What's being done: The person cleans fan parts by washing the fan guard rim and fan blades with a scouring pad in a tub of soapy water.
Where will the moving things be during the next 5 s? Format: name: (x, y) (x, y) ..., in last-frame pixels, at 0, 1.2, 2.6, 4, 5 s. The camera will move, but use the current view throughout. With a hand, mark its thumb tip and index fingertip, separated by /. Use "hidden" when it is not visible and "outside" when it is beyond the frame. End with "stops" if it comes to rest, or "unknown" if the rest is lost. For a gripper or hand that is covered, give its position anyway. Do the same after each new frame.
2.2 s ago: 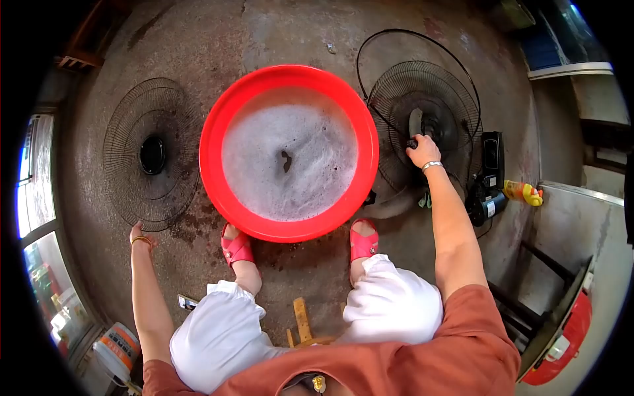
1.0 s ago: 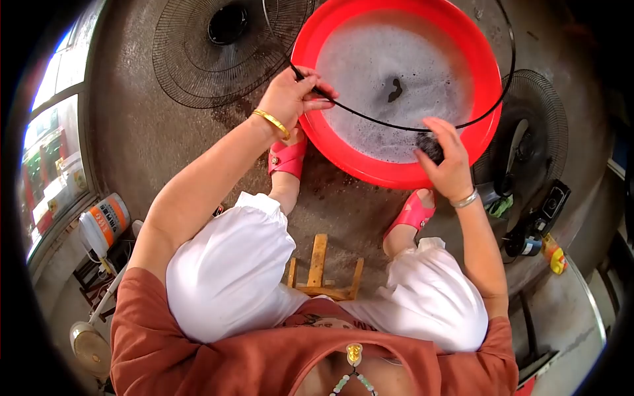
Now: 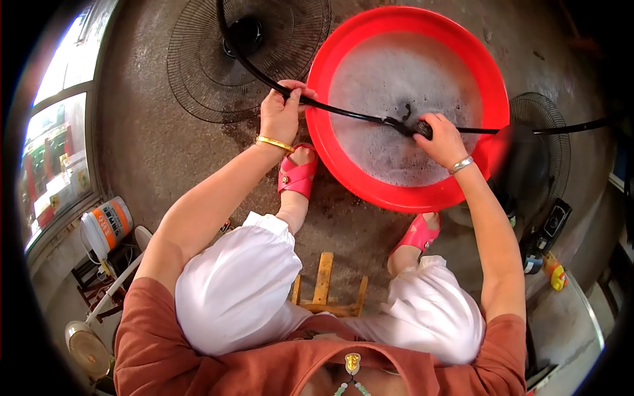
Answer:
black fan guard rim ring: (396, 59) (410, 47) (408, 45) (379, 53) (386, 63)
steel wool scouring pad: (423, 130) (370, 119) (429, 125) (439, 126) (441, 117)
left hand: (298, 90)/(303, 86) (281, 86)/(288, 81) (232, 14)/(225, 51) (212, 35)/(226, 50) (257, 74)/(254, 112)
right hand: (419, 136)/(422, 117) (375, 130)/(363, 114) (431, 124)/(427, 120) (439, 130)/(431, 119) (441, 118)/(438, 118)

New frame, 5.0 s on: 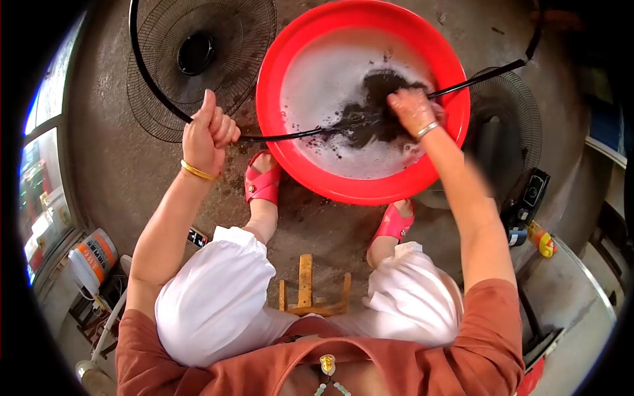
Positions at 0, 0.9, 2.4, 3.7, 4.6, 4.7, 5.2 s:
black fan guard rim ring: (332, 59) (341, 36) (284, 32) hidden hidden hidden hidden
steel wool scouring pad: (398, 105) (412, 100) (401, 129) hidden hidden hidden hidden
left hand: (204, 92)/(206, 130) (187, 48)/(180, 86) (151, 84)/(172, 68) unknown
right hand: (398, 106)/(396, 106) (410, 100)/(404, 98) (400, 131)/(388, 118) unknown

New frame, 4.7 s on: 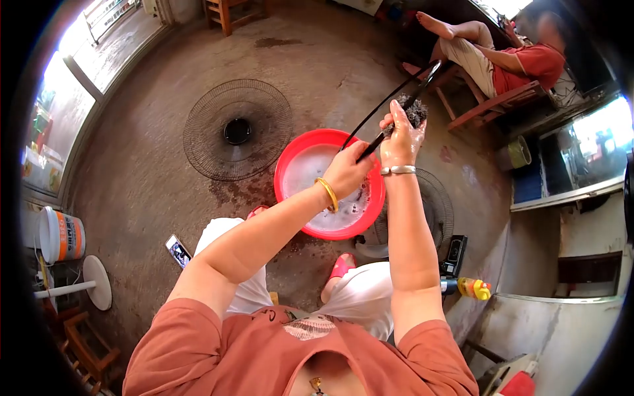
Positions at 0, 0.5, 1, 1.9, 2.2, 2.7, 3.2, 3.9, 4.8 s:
black fan guard rim ring: (386, 124) (383, 117) (382, 133) (374, 144) (376, 158) (375, 142) (380, 139) stops
steel wool scouring pad: (412, 111) (387, 129) (437, 93) (437, 109) (443, 126) (430, 130) (454, 131) (427, 140) (460, 158)
left hand: (370, 159)/(374, 149) (361, 158)/(368, 149) (369, 178)/(364, 183) (378, 187)/(372, 188) (375, 212)/(374, 209) (376, 183)/(352, 183) (353, 173)/(335, 172) (367, 173)/(359, 175) (352, 205)/(346, 197)
right hand: (393, 103)/(407, 103) (374, 121)/(383, 122) (425, 76)/(429, 81) (427, 98)/(433, 88) (439, 107)/(440, 109) (429, 107)/(431, 101) (460, 109)/(460, 110) (438, 122)/(427, 120) (461, 138)/(458, 138)

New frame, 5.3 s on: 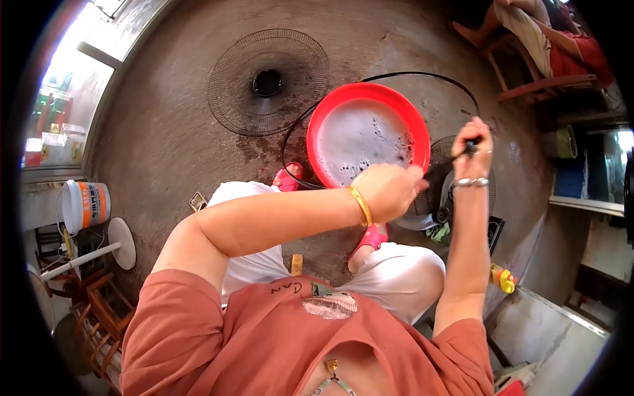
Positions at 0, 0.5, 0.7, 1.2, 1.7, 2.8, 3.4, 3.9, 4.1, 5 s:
black fan guard rim ring: (381, 134) (343, 98) (330, 82) (349, 74) (378, 92) (247, 56) (230, 88) (223, 94) stops
steel wool scouring pad: (471, 147) (440, 128) (425, 114) (438, 104) (436, 135) (364, 157) (374, 168) stops
green cloth: (439, 233) (439, 233) (439, 233) (439, 233) (439, 233) (439, 233) (440, 231) (478, 228) (471, 219) (458, 219)
left hand: (421, 188)/(407, 184) (341, 157)/(333, 148) (301, 147)/(291, 137) (281, 141)/(280, 135) (387, 154)/(379, 150) (254, 97)/(246, 99) (244, 118)/(246, 108) (342, 151)/(345, 151) (357, 170)/(362, 171) (358, 187)/(362, 188)
right hand: (477, 119)/(476, 119) (437, 109)/(437, 112) (424, 97)/(425, 98) (433, 90)/(435, 85) (432, 116)/(440, 111) (372, 166)/(379, 148) (431, 232)/(441, 229) (489, 236)/(493, 236) (474, 228)/(479, 228) (448, 214)/(446, 218)

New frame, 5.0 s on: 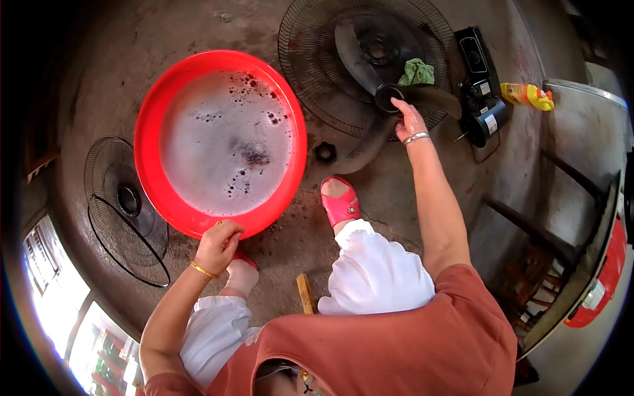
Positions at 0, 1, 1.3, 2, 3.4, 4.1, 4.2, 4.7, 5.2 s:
steel wool scouring pad: (253, 154) hidden hidden hidden (215, 132) (209, 140) (193, 168) (189, 158) (203, 179)
black three-blade fan propeller: (389, 98) (50, 178) (86, 279) (85, 213) (189, 184) (190, 187) (192, 187) (196, 177) (203, 175)
left hand: (236, 237)/(239, 232) (156, 318)/(156, 302) (97, 329)/(96, 280) (107, 221)/(91, 225) (182, 190)/(186, 186) (184, 195)/(188, 190) (185, 194)/(188, 189) (187, 184)/(191, 178) (192, 176)/(199, 172)
right hand: (393, 97)/(398, 99) (70, 123)/(68, 150) (80, 244)/(92, 219) (239, 190)/(219, 167) (222, 139)/(209, 135) (212, 143)/(203, 136) (197, 168)/(185, 164) (187, 162)/(181, 153) (195, 178)/(196, 174)

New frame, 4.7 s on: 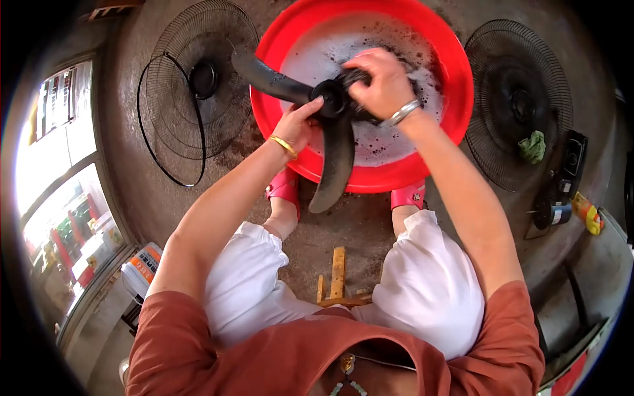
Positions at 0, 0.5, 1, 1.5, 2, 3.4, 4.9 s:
steel wool scouring pad: (357, 79) (349, 108) (407, 88) (364, 87) (364, 93) (407, 76) (411, 76)
black three-blade fan propeller: (330, 100) (344, 104) (339, 98) (329, 107) (323, 126) (310, 131) (303, 132)
left hand: (317, 101)/(322, 97) (333, 97)/(337, 97) (325, 93)/(330, 95) (316, 103)/(324, 106) (312, 126)/(316, 124) (300, 137)/(305, 131) (288, 146)/(303, 128)
right hand: (353, 81)/(350, 68) (344, 102)/(342, 98) (402, 113)/(402, 95) (360, 98)/(353, 78) (360, 98)/(355, 82) (399, 86)/(402, 68) (403, 64)/(405, 69)

